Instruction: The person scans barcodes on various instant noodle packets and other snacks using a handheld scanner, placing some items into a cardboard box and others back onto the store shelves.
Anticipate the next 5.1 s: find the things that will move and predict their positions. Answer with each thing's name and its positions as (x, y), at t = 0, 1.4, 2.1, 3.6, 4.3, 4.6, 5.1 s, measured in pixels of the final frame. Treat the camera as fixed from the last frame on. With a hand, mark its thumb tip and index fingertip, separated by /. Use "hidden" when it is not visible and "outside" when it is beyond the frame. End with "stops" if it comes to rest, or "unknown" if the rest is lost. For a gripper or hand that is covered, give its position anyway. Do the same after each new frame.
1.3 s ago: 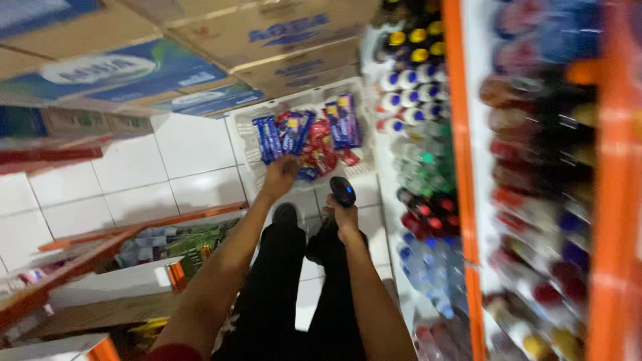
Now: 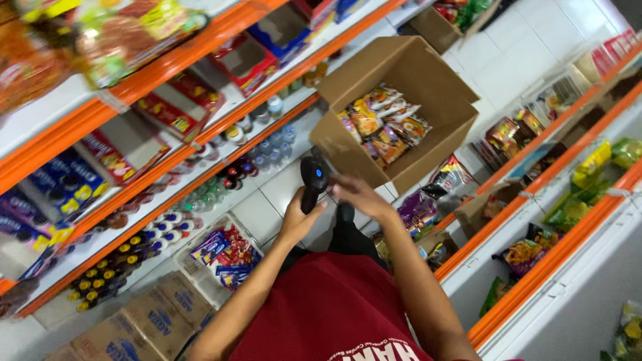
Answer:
black handheld barcode scanner: (314, 176) (432, 149) (443, 148) (387, 125) (304, 135) (290, 140) (252, 166)
yellow and black Sedaap noodle packet: (364, 118) (364, 118) (367, 124) (347, 158) (245, 171) (222, 181) (174, 205)
left hand: (325, 203)/(317, 190) (365, 173)/(356, 175) (362, 140)/(350, 145) (336, 169)/(331, 154) (244, 184)/(257, 172) (227, 190)/(229, 181) (187, 214)/(200, 199)
right hand: (336, 190)/(330, 178) (426, 158)/(416, 155) (438, 156)/(426, 154) (372, 155)/(371, 131) (292, 172)/(293, 147) (277, 179)/(276, 153) (239, 204)/(240, 181)

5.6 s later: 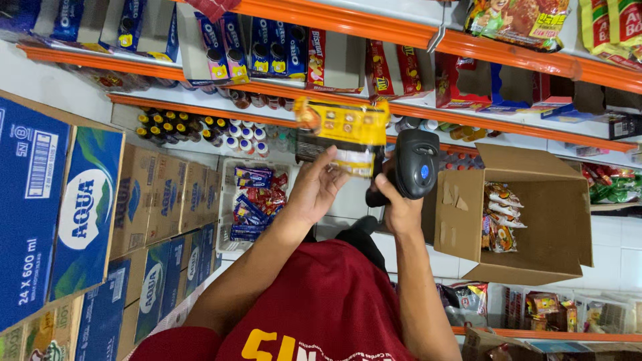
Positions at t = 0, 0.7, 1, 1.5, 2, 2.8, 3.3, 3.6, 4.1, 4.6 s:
black handheld barcode scanner: (414, 164) (373, 181) (377, 182) (410, 145) (425, 80) outside outside outside outside (418, 170)
yellow and black Sedaap noodle packet: (341, 135) (317, 115) (314, 115) (337, 133) (341, 99) outside outside outside outside outside
left hand: (330, 151)/(338, 147) (314, 133)/(324, 124) (318, 134)/(320, 125) (353, 158)/(344, 141) (324, 140)/(306, 107) outside outside outside outside (405, 161)/(408, 153)
right hand: (378, 182)/(392, 161) (352, 202)/(358, 202) (354, 204)/(360, 201) (364, 165)/(389, 133) (383, 115)/(400, 75) outside outside outside outside (396, 183)/(405, 171)

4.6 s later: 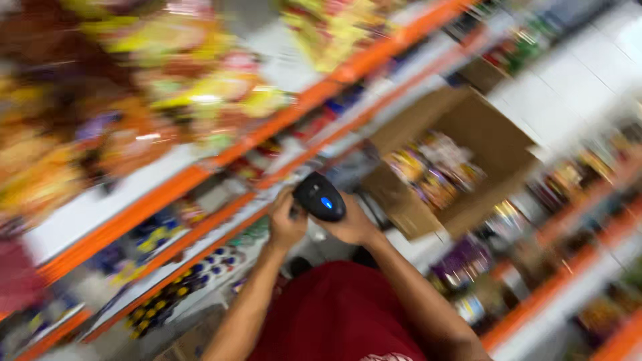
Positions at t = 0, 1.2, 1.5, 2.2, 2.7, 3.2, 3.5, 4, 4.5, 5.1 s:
black handheld barcode scanner: (320, 198) (384, 171) (379, 173) (403, 162) (457, 151) (431, 160) (416, 163) (375, 176) (322, 182) (302, 194)
yellow and black Sedaap noodle packet: hidden (398, 154) (398, 154) (393, 173) (406, 161) (378, 168) (360, 169) (323, 183) (271, 195) (245, 204)
left hand: (303, 204)/(299, 198) (406, 196)/(407, 185) (404, 194)/(405, 184) (421, 191)/(412, 167) (406, 172)/(398, 166) (376, 178)/(366, 165) (353, 184)/(348, 179) (324, 201)/(323, 197) (273, 218)/(264, 210) (252, 229)/(243, 221)
right hand: (313, 222)/(313, 207) (383, 180)/(382, 181) (385, 183)/(384, 181) (406, 179)/(405, 172) (445, 161)/(439, 152) (411, 177)/(415, 162) (395, 185)/(397, 160) (353, 203)/(357, 172) (301, 209)/(304, 180) (291, 215)/(290, 207)

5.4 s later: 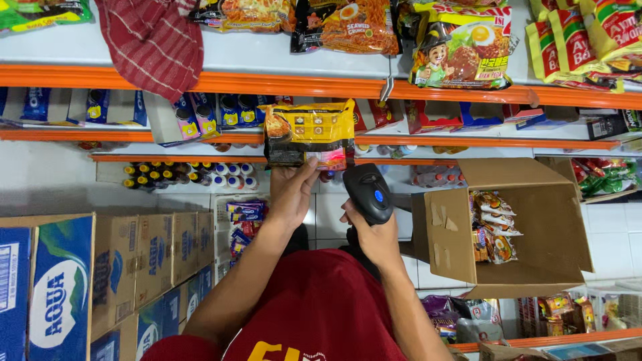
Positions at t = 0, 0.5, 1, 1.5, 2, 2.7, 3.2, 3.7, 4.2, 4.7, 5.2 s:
black handheld barcode scanner: (368, 194) (356, 196) (342, 198) (333, 201) (370, 159) (345, 181) (335, 192) (356, 159) (321, 9) (240, 9) (241, 28)
yellow and black Sedaap noodle packet: (309, 135) (303, 132) (297, 131) (294, 131) (306, 136) (293, 121) (292, 121) (269, 106) (230, 2) outside outside
left hand: (313, 163)/(306, 147) (308, 157)/(303, 146) (298, 155)/(300, 142) (294, 155)/(299, 143) (305, 161)/(307, 148) (301, 147)/(292, 131) (300, 148)/(290, 130) (288, 135)/(246, 111) (216, 60)/outside (208, 30)/outside (194, 8)/outside
right hand: (348, 206)/(347, 204) (338, 213)/(338, 208) (325, 215)/(327, 213) (316, 220)/(322, 220) (334, 172)/(346, 159) (327, 195)/(328, 194) (316, 206)/(318, 209) (325, 175)/(326, 170) (275, 35)/outside (259, 43)/outside (265, 63)/(265, 9)

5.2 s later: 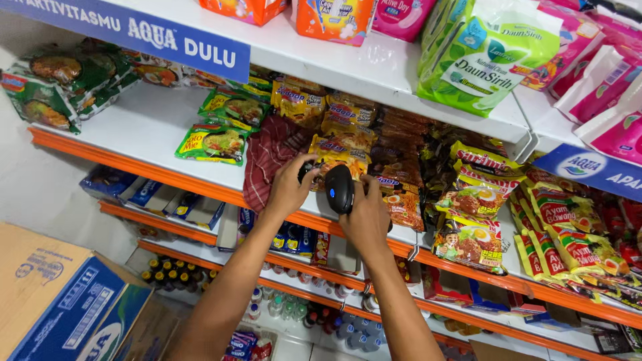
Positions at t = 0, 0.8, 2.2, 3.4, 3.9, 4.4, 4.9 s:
black handheld barcode scanner: (339, 189) outside outside outside outside outside outside
yellow and black Sedaap noodle packet: (336, 162) (342, 193) stops
yellow and black Sedaap noodle packet: hidden outside outside outside outside outside (420, 325)
left hand: (317, 172)/(315, 156) (421, 328)/(422, 328) outside outside outside (436, 358)/(433, 354) (410, 341)/(402, 319)
right hand: (346, 210)/(357, 183) outside/(434, 358) outside outside outside outside outside

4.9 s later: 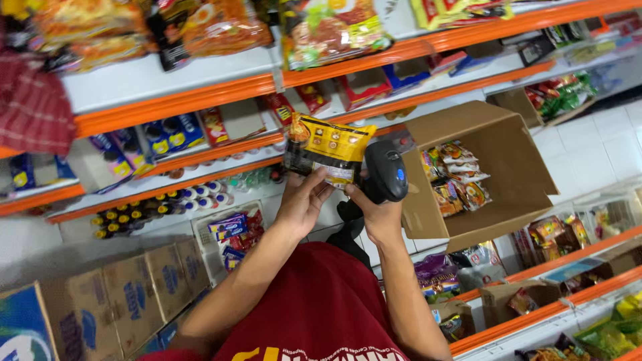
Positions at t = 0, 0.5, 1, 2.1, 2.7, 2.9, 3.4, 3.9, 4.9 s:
black handheld barcode scanner: (385, 171) (343, 165) (334, 160) (303, 154) (283, 193) (270, 199) (254, 204) (247, 210) (277, 154)
yellow and black Sedaap noodle packet: (327, 150) (294, 155) (281, 154) (245, 156) (215, 145) (211, 145) (210, 143) (209, 146) (240, 153)
left hand: (322, 171)/(312, 154) (276, 175)/(280, 173) (258, 177)/(260, 172) (234, 180)/(242, 173) (205, 172)/(213, 164) (204, 171)/(211, 167) (201, 170)/(208, 167) (198, 172)/(207, 166) (227, 183)/(231, 180)
right hand: (346, 190)/(363, 172) (307, 190)/(322, 170) (301, 186)/(318, 157) (271, 179)/(282, 160) (269, 215)/(271, 210) (256, 221)/(260, 220) (240, 226)/(248, 226) (233, 231)/(241, 232) (247, 175)/(258, 154)

